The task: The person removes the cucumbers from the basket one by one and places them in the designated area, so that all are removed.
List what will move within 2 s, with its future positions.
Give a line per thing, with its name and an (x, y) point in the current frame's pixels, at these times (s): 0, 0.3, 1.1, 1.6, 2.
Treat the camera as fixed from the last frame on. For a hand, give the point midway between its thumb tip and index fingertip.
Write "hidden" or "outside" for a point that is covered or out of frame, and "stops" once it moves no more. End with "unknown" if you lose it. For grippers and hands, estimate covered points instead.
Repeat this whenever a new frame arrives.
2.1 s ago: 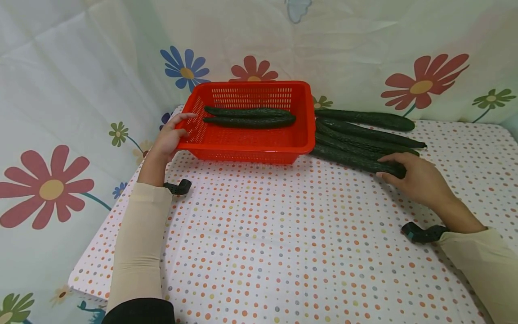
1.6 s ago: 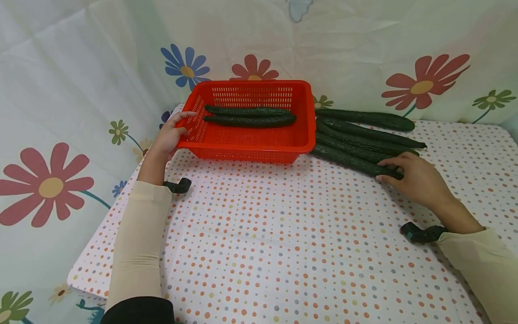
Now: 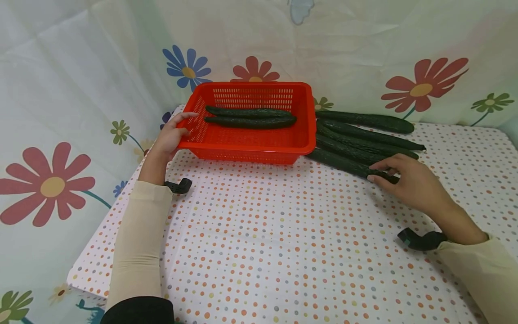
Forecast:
dark green cucumber: (359, 167) (343, 166) stops
right hand: (383, 176) (375, 181) (350, 178) (307, 133) (289, 127)

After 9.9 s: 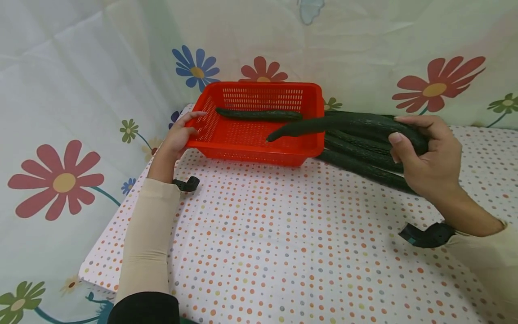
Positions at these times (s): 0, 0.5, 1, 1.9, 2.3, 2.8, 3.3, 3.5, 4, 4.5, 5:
curved dark green cucumber: hidden (401, 132) (386, 146) (368, 163) (363, 179) stops

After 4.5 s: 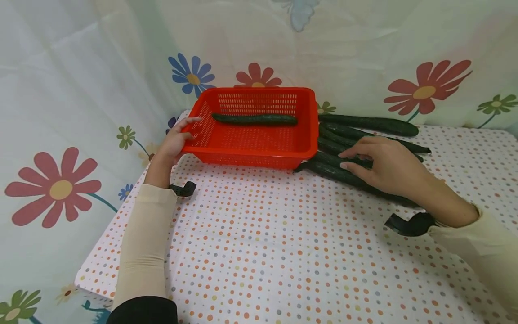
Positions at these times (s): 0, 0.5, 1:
right hand: (353, 165) (306, 133) (294, 124)

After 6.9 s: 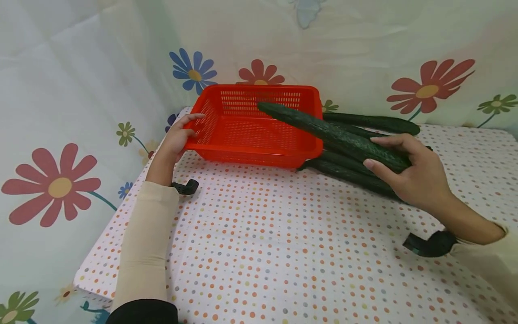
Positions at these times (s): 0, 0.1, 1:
straight dark green cucumber: hidden (348, 150) (373, 196)

